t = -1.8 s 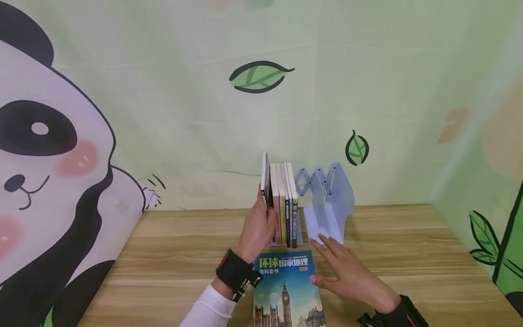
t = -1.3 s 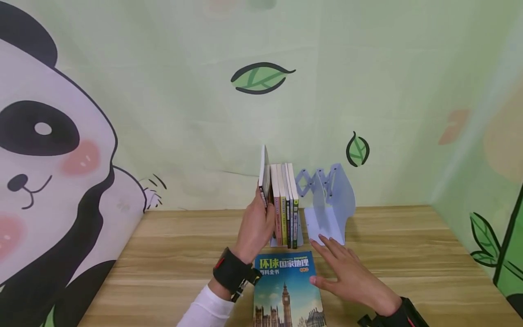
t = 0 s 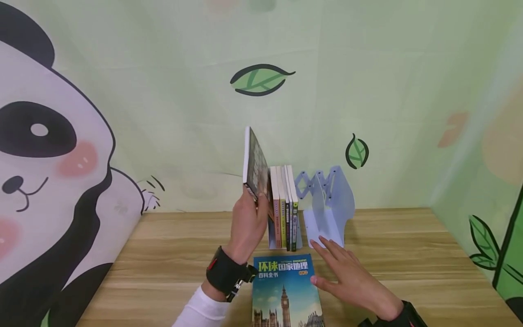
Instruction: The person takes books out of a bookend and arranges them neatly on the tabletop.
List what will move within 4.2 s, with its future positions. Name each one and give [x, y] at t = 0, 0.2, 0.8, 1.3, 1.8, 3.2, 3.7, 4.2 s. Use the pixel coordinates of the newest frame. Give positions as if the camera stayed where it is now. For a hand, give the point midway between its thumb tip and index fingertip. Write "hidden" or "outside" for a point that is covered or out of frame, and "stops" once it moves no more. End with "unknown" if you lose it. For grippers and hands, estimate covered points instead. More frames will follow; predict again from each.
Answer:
dark Sherlock Holmes book: [257, 173] [255, 169] [253, 165] [255, 161] [256, 167] [262, 193] [275, 216] [289, 235]
left hand: [255, 180] [253, 179] [249, 181] [249, 182] [250, 190] [248, 209] [260, 229] [268, 248]
right hand: [304, 251] [304, 250] [305, 245] [306, 241] [307, 235] [307, 215] [318, 208] [321, 211]

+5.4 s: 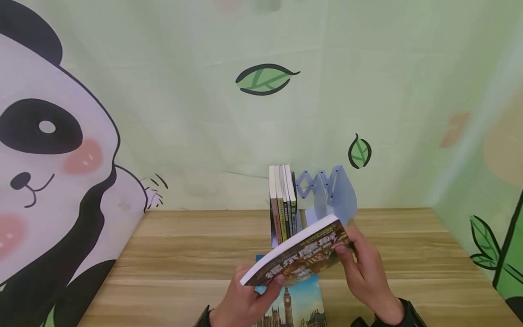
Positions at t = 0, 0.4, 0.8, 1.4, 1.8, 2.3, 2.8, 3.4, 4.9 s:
dark Sherlock Holmes book: [300, 254] [306, 252] [310, 250] [299, 250] [295, 253] [293, 259] [292, 264] [290, 270] [289, 286]
left hand: [280, 260] [280, 258] [278, 257] [264, 249] [260, 244] [257, 244] [256, 249] [250, 252] [251, 263]
right hand: [325, 233] [331, 232] [333, 233] [324, 242] [320, 246] [319, 245] [316, 247] [313, 253] [310, 264]

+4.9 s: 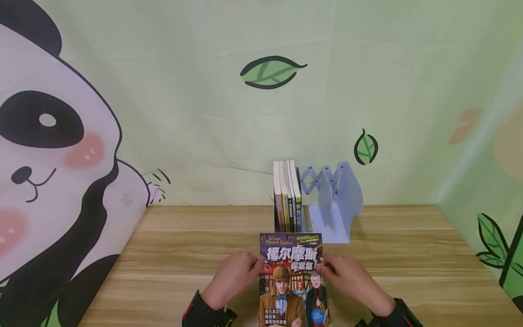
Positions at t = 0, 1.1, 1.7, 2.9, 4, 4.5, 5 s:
dark Sherlock Holmes book: [293, 283] [291, 289] [292, 292] stops
left hand: [255, 260] [256, 269] [259, 275] [261, 276] [267, 248] [273, 246] unknown
right hand: [314, 262] [310, 268] [310, 271] [309, 277] [305, 255] [301, 254] [302, 252]

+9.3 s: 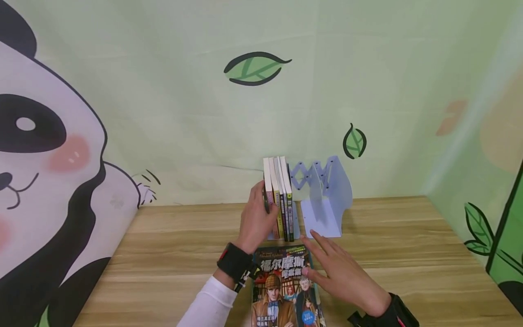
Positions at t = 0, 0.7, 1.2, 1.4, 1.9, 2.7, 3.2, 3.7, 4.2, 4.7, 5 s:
orange and white illustrated book: [270, 197] [270, 197] [269, 196] [269, 196] [268, 196] [269, 194] [268, 192] [267, 189] [266, 186] [264, 182] [264, 179]
left hand: [266, 190] [266, 187] [267, 184] [267, 184] [266, 184] [265, 183] [264, 180] [263, 178] [262, 175] [260, 172] [260, 169]

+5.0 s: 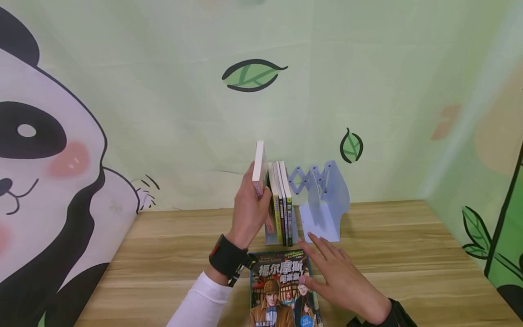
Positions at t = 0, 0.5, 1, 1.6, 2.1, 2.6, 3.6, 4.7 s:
orange and white illustrated book: [261, 183] [259, 179] [257, 176] [254, 173] [251, 170] [246, 169] [237, 173] [234, 188]
left hand: [257, 173] [255, 168] [253, 164] [249, 161] [244, 160] [240, 159] [226, 166] [224, 187]

